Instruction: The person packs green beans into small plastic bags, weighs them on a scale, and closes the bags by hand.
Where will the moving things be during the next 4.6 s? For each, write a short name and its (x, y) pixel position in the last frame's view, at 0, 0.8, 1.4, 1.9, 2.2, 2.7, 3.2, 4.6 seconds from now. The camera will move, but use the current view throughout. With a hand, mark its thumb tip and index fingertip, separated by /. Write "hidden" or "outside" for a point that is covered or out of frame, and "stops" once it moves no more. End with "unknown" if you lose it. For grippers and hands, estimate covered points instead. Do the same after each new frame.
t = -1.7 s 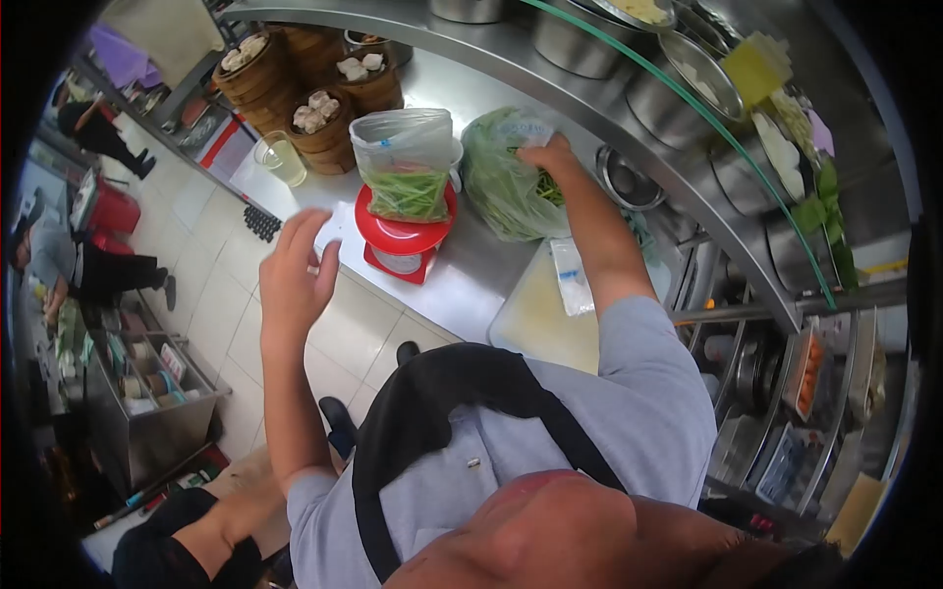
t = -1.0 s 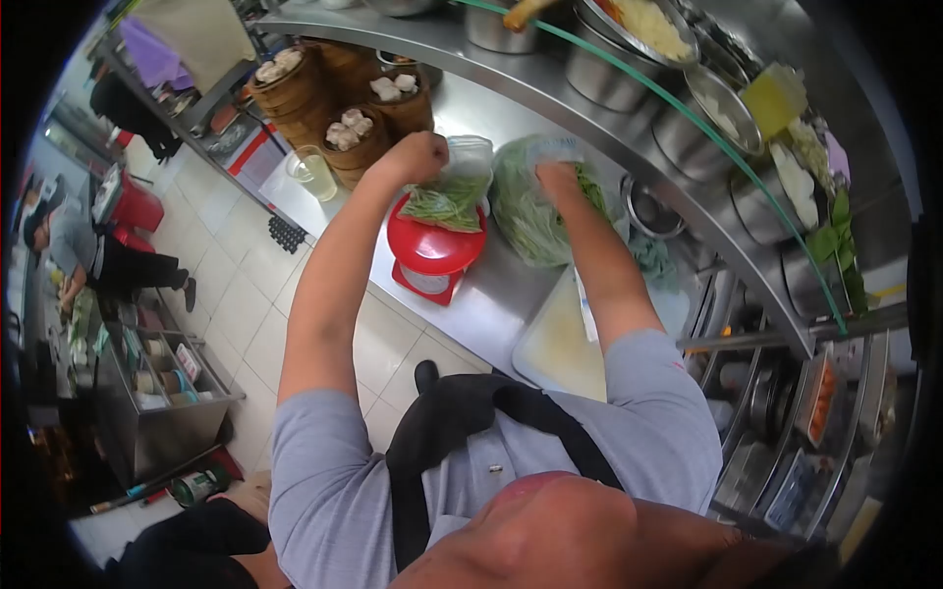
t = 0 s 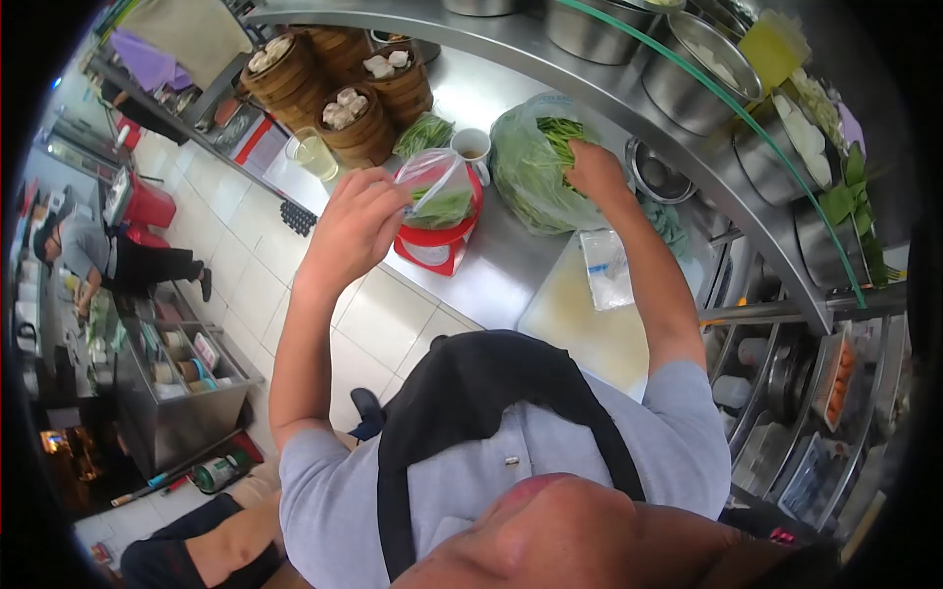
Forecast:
small clear zip bag of green beans: (436, 188) (421, 222) (416, 236) (411, 241) (410, 242) (400, 234) (475, 240) hidden
handful of green beans: (564, 143) (447, 132) (433, 149) (392, 156) (389, 185) (378, 163) (459, 158) (513, 247)
left hand: (398, 211)/(406, 199) (405, 249)/(397, 244) (401, 242)/(390, 237) (397, 249)/(382, 242) (383, 246)/(375, 237) (369, 221)/(364, 214) (418, 205)/(428, 195) (507, 303)/(513, 297)
right hand: (566, 167)/(575, 157) (412, 144)/(413, 153) (412, 170)/(416, 179) (392, 184)/(396, 180) (401, 208)/(411, 204) (404, 204)/(423, 187) (493, 192)/(514, 196) (542, 278)/(544, 266)

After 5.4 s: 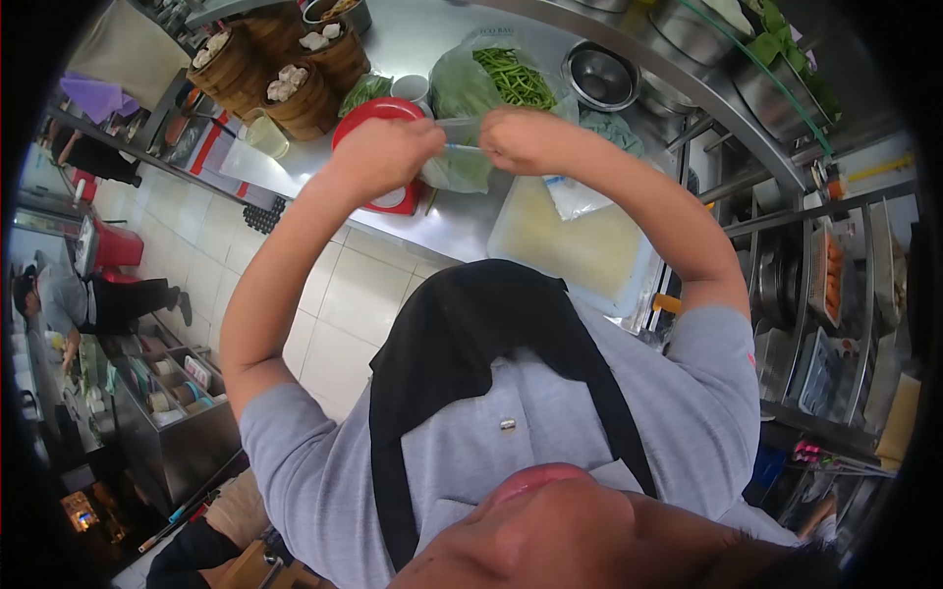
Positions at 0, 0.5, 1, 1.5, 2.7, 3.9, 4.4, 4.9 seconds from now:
small clear zip bag of green beans: (458, 159) (463, 180) (458, 180) (385, 122) (362, 97) stops
single green bean: hidden hidden hidden (402, 251) (400, 224) (485, 136) hidden hidden
small bunch of green beans: hidden hidden hidden hidden hidden (527, 60) (514, 65) (509, 53)
left hand: (423, 159)/(428, 153) (436, 154)/(430, 153) (424, 218)/(419, 216) (396, 271)/(392, 274) (386, 247)/(383, 246) (486, 147)/(483, 155) (510, 60)/(506, 64) (511, 62)/(514, 56)
right hand: (499, 154)/(505, 149) (508, 167)/(511, 163) (498, 180)/(501, 177) (376, 63)/(381, 60) (379, 71)/(374, 46) (531, 71)/(537, 81) (519, 77)/(525, 78) (516, 60)/(510, 58)

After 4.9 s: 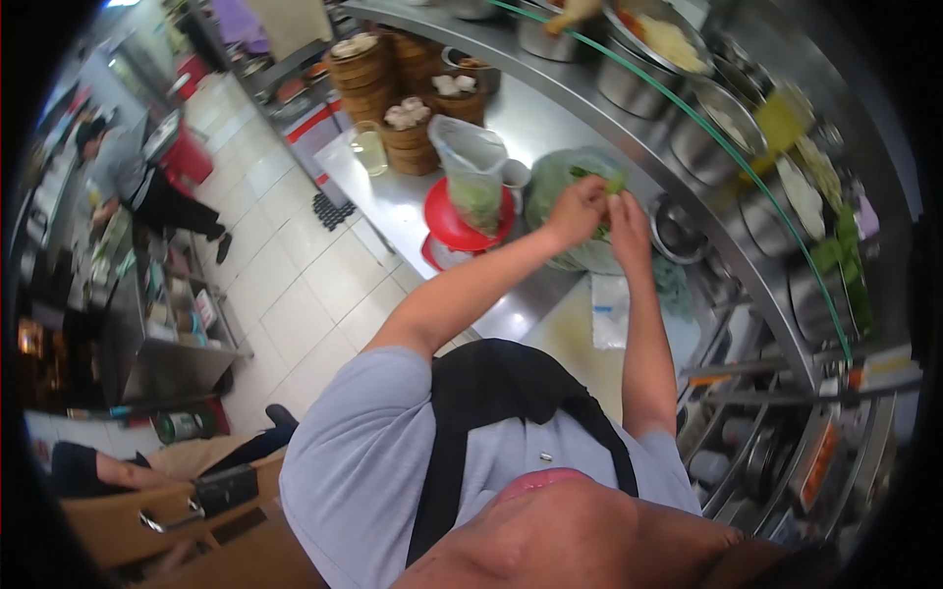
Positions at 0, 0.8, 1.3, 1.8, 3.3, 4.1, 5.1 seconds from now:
small clear zip bag of green beans: (470, 174) (468, 191) (465, 168) (580, 297) hidden (622, 382) (603, 393)
small bunch of green beans: (610, 186) (479, 148) hidden hidden hidden hidden hidden
knotted white plastic bag: hidden hidden hidden hidden hidden outside (682, 500)
left hand: (608, 196)/(613, 189) (467, 149)/(481, 147) (443, 140)/(447, 136) (561, 281)/(582, 290) (647, 477)/(660, 479) outside (731, 484)/(734, 492)
right hand: (613, 195)/(608, 190) (491, 161)/(495, 175) (524, 130)/(543, 155) (639, 281)/(643, 295) (608, 402)/(611, 394) (616, 489)/(627, 471) (676, 533)/(689, 515)

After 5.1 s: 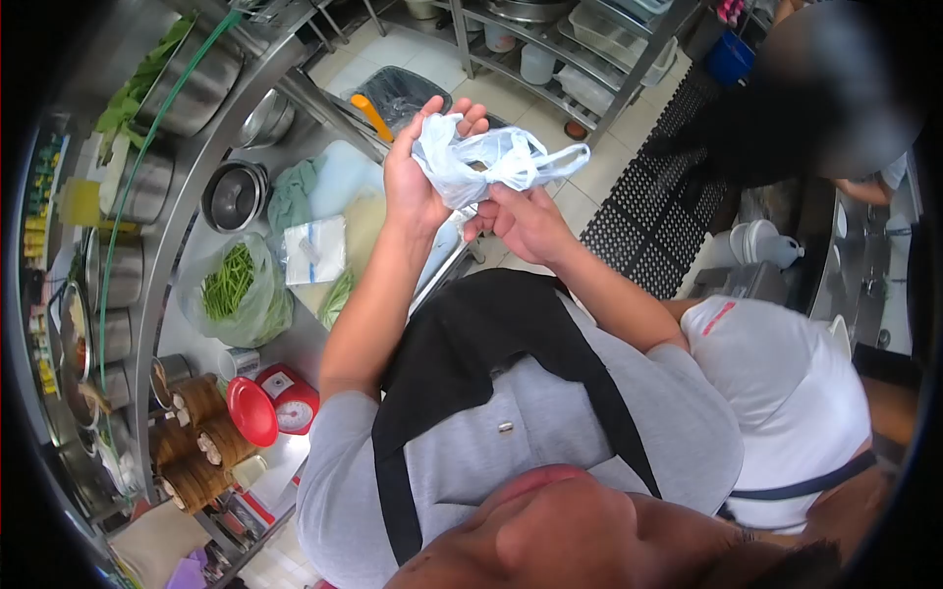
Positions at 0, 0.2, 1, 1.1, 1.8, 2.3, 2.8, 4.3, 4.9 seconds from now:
knotted white plastic bag: (479, 159) (461, 165) (461, 195) (463, 201) (454, 205) (448, 225) (315, 235) (370, 298) (351, 347)
left hand: (417, 114)/(440, 98) (406, 135)/(431, 116) (419, 212)/(415, 189) (429, 206)/(428, 193) (392, 191)/(392, 192) (436, 204)/(423, 186) (285, 236)/(280, 220) (324, 353)/(312, 353) (357, 361)/(342, 362)
right hand: (497, 182)/(472, 165) (483, 175)/(461, 159) (466, 195)/(445, 179) (469, 199)/(449, 185) (467, 183)/(448, 177) (445, 211)/(423, 212) (366, 267)/(346, 262) (373, 335)/(355, 314) (385, 345)/(370, 334)

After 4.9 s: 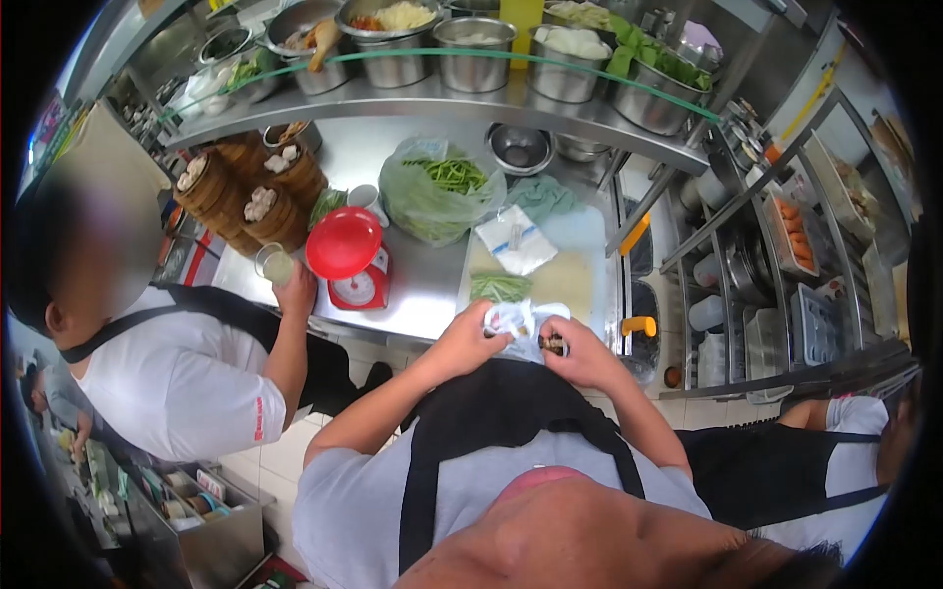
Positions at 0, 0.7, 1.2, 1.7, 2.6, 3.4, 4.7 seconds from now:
small clear zip bag of green beans: (497, 290) (497, 290) (497, 290) (497, 290) (498, 306) (529, 323) (518, 277)
knotted white plastic bag: (522, 327) (573, 312) (533, 175) (554, 87) hidden hidden hidden
left hand: (508, 337)/(497, 324) (551, 327)/(545, 310) (508, 198)/(501, 171) (518, 102)/(527, 81) (480, 330)/(474, 327) (519, 312)/(525, 283) (511, 264)/(492, 263)
right hand: (548, 355)/(546, 337) (625, 321)/(642, 314) (682, 304)/(700, 292) (621, 320)/(630, 305) (523, 338)/(527, 345) (578, 340)/(583, 322) (553, 270)/(556, 271)

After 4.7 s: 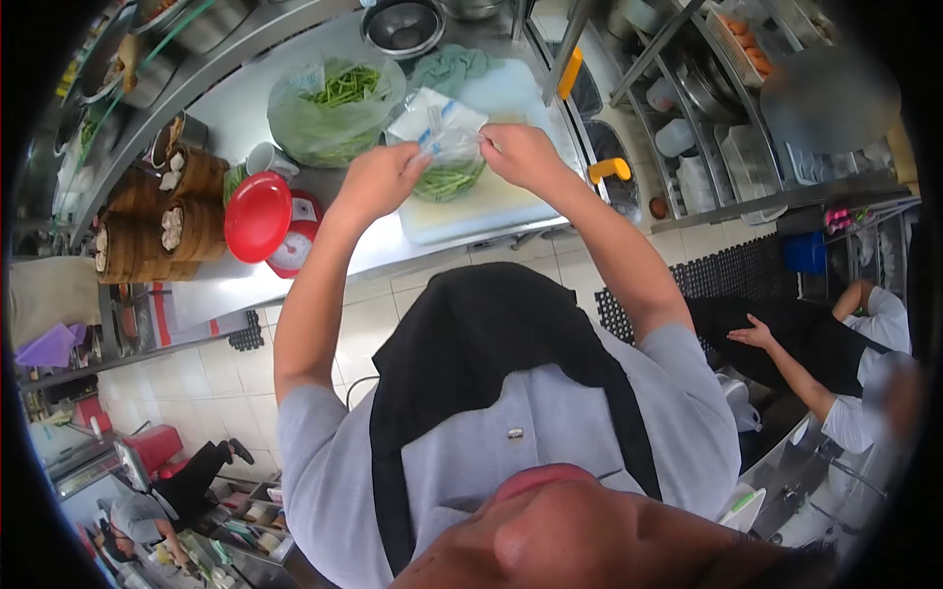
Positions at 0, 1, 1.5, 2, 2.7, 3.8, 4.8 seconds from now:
small clear zip bag of green beans: (446, 163) (219, 200) (203, 233) (202, 229) (204, 219) (201, 227) (184, 243)
few green beans: hidden hidden hidden hidden hidden (309, 88) (165, 180)
left hand: (428, 154)/(408, 161) (186, 190)/(178, 212) (183, 228)/(177, 245) (183, 243)/(156, 229) (185, 240)/(180, 229) (184, 248)/(177, 239) (176, 256)/(170, 252)
right hand: (485, 141)/(489, 140) (241, 138)/(264, 131) (217, 177)/(227, 178) (311, 83)/(316, 88) (377, 105)/(378, 104) (310, 98)/(320, 92) (168, 200)/(180, 204)

